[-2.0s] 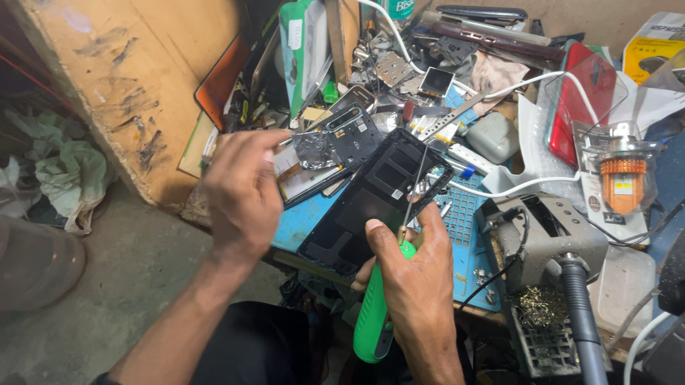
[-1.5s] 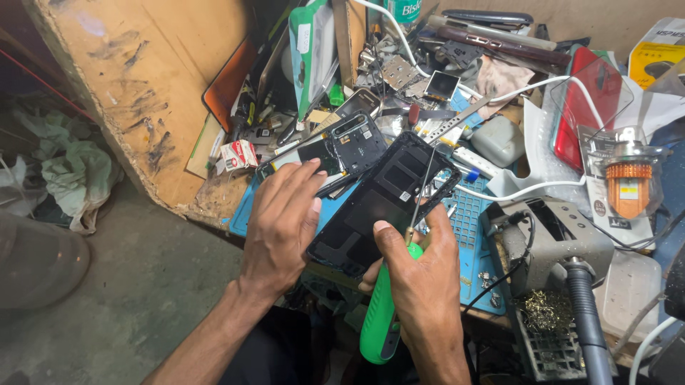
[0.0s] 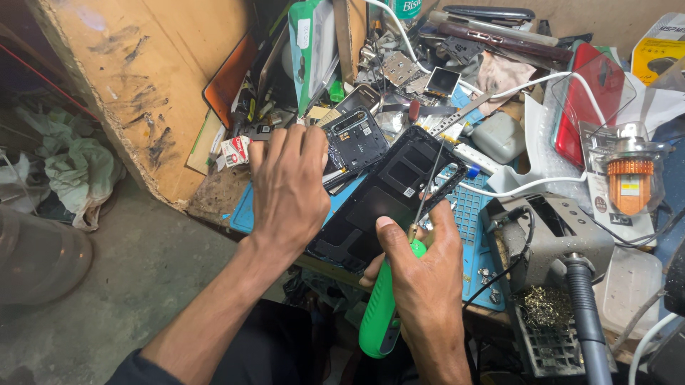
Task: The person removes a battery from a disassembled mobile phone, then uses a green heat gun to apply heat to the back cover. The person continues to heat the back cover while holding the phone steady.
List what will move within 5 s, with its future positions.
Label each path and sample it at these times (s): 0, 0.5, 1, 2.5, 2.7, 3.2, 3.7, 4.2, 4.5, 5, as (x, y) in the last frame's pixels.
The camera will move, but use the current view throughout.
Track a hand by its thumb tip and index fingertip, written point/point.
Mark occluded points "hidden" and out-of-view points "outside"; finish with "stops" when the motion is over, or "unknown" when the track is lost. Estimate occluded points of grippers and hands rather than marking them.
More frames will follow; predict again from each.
black phone back cover: (385, 201) (385, 202) (373, 200) (298, 190) (297, 188) (309, 198) (310, 200) (313, 204) (309, 194) (305, 181)
green electric tool with metal rod: (387, 291) (385, 293) (382, 293) (369, 326) (364, 317) (388, 288) (383, 287) (377, 285) (373, 298) (370, 297)
phone battery with crinkled black wrap: (331, 158) (321, 146) stops
left hand: (320, 154)/(320, 155) (283, 195)/(274, 211) (285, 184)/(296, 199) (318, 208)/(321, 213) (319, 204)/(322, 209) (311, 199)/(302, 183) (313, 203)/(275, 158) (313, 204)/(295, 175) (309, 194)/(295, 167) (305, 180)/(290, 144)
right hand: (380, 218)/(399, 214) (379, 221)/(397, 209) (363, 213)/(384, 195) (323, 263)/(337, 243) (324, 279)/(332, 253) (364, 234)/(357, 204) (362, 232)/(366, 189) (361, 252)/(364, 191) (351, 258)/(354, 204) (354, 254)/(359, 200)

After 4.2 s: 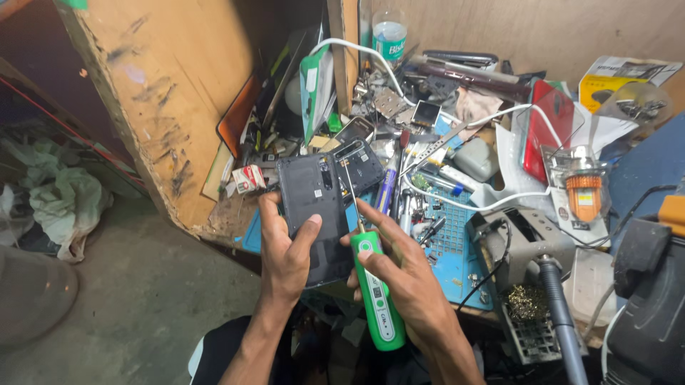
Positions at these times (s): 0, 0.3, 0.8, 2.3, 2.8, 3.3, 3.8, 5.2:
black phone back cover: (315, 217) (311, 209) (307, 197) (294, 193) (284, 189) (321, 201) (306, 203) (306, 206)
green electric tool with metal rod: (376, 284) (373, 295) (372, 294) (359, 297) (361, 297) (369, 291) (354, 296) (343, 299)
left hand: (315, 218)/(298, 193) (312, 208)/(298, 186) (308, 197)/(293, 166) (290, 193)/(276, 163) (282, 195)/(277, 181) (279, 211)/(285, 199) (284, 210)/(260, 181) (280, 214)/(260, 190)
right hand: (361, 256)/(359, 204) (353, 261)/(351, 216) (357, 256)/(355, 212) (349, 268)/(351, 231) (357, 265)/(355, 225) (371, 258)/(369, 219) (340, 263)/(356, 208) (325, 278)/(329, 221)

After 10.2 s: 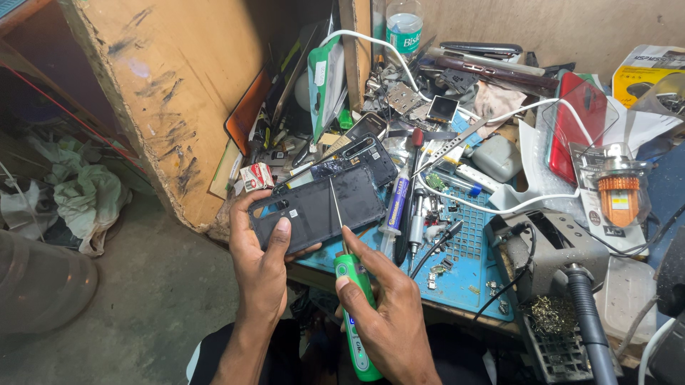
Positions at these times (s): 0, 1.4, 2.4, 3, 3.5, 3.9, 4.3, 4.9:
green electric tool with metal rod: (354, 308) (353, 310) (348, 314) (350, 313) (348, 314) (349, 312) (345, 314) (341, 316)
right hand: (341, 283)/(343, 227) (338, 286)/(339, 228) (333, 289)/(332, 232) (334, 287)/(335, 231) (332, 288)/(334, 236) (336, 288)/(337, 231) (330, 290)/(332, 231) (329, 293)/(327, 237)

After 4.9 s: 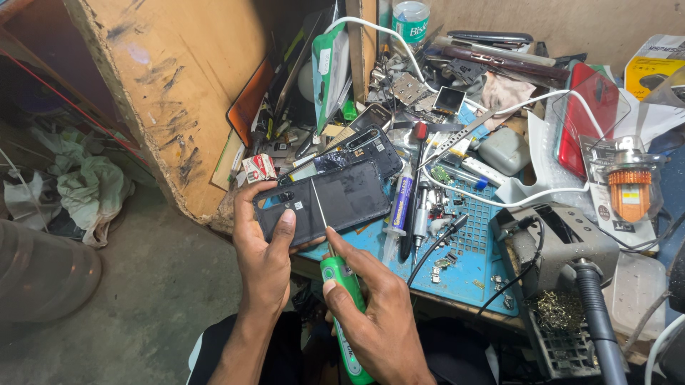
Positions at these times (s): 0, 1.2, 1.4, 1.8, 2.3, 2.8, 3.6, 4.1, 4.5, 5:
green electric tool with metal rod: (344, 310) (348, 308) (350, 307) (351, 307) (352, 306) (354, 305) (356, 304) stops
right hand: (331, 287)/(329, 230) (334, 283)/(336, 226) (336, 283)/(339, 225) (336, 281)/(339, 223) (338, 281)/(340, 222) (342, 280)/(344, 222) (343, 276)/(348, 219) (346, 275)/(351, 219) stops

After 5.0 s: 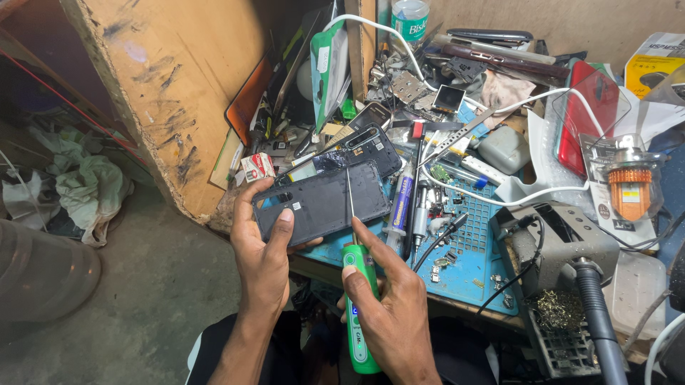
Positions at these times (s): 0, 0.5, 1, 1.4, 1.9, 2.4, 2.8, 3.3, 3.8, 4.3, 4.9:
green electric tool with metal rod: (359, 302) (359, 301) (358, 302) (357, 303) (353, 305) (351, 306) (348, 307) (346, 308) (338, 313) stops
right hand: (347, 270)/(354, 219) (348, 272)/(355, 219) (347, 273)/(353, 219) (344, 276)/(350, 220) (340, 277)/(346, 221) (337, 281)/(341, 221) (334, 282)/(336, 224) (332, 283)/(333, 225) (323, 288)/(322, 236) (317, 288)/(316, 236) (317, 290)/(317, 237)

